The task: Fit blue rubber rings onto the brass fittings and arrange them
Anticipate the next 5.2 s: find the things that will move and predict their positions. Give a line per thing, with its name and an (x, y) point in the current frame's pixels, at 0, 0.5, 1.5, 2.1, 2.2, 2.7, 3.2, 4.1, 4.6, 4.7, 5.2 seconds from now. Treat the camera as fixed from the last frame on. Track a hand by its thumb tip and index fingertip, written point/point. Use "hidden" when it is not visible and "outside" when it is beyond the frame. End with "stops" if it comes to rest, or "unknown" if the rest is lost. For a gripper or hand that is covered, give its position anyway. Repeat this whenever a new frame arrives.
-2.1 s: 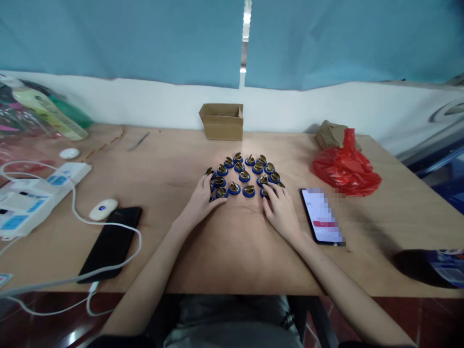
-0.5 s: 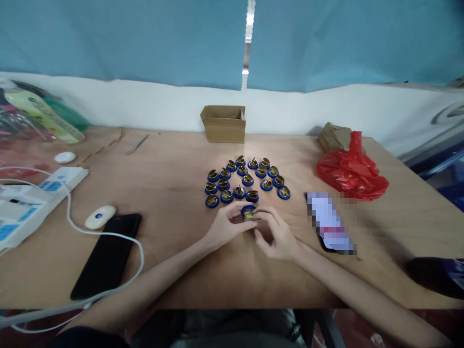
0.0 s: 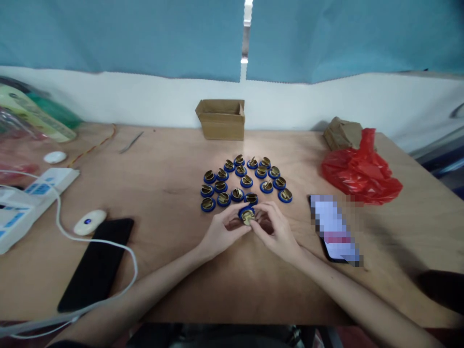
brass fitting: (248, 217) (247, 225) (249, 225) (249, 221) (250, 222) (251, 224) (257, 215) (249, 223) (247, 225) (246, 225) (248, 229)
blue rubber ring: (246, 213) (247, 217) (248, 223) (249, 226) (250, 227) (246, 223) (242, 223) (238, 228) hidden hidden hidden
left hand: (252, 227)/(250, 205) (252, 236)/(249, 213) (250, 234)/(253, 216) (244, 229)/(252, 212) (246, 229)/(252, 210) (253, 237)/(251, 214) (250, 230)/(248, 212) (247, 230)/(250, 217) stops
right hand: (253, 221)/(251, 210) (252, 225)/(252, 215) (254, 225)/(255, 225) (259, 218)/(258, 214) (256, 217)/(257, 219) (251, 221)/(260, 227) (261, 210)/(267, 219) (250, 236)/(252, 233) (252, 234)/(249, 230) (252, 235)/(248, 229) (251, 236)/(250, 233)

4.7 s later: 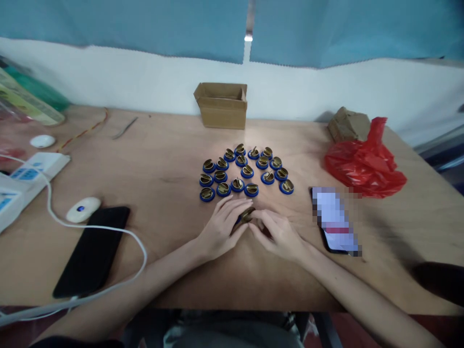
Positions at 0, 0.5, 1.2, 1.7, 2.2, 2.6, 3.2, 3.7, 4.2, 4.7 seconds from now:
brass fitting: (247, 216) (249, 220) (252, 219) (253, 222) (252, 224) (246, 249) (225, 216) (211, 213) (207, 217) (207, 217)
left hand: (246, 221)/(254, 204) (247, 222)/(255, 207) (249, 225)/(258, 207) (250, 230)/(259, 213) (250, 232)/(258, 212) (254, 251)/(261, 237) (232, 218)/(226, 217) (214, 210)/(207, 209) (211, 193)/(199, 189) (214, 195)/(202, 191)
right hand: (252, 225)/(249, 220) (252, 226)/(251, 223) (252, 226)/(252, 228) (254, 227)/(262, 236) (259, 225)/(265, 236) (266, 206)/(263, 210) (268, 200)/(267, 207) (267, 202)/(263, 201) (270, 201)/(267, 202) (270, 202)/(267, 198)

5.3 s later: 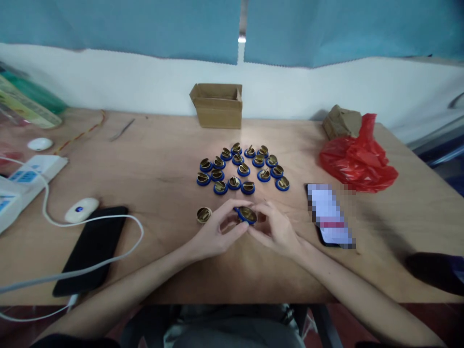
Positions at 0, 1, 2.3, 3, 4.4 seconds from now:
brass fitting: (247, 214) (245, 219) (244, 224) (243, 222) (246, 213)
right hand: (247, 225)/(248, 211) (248, 223)/(248, 212) (251, 221)/(249, 214) (249, 219)/(247, 211) (250, 214)/(259, 221)

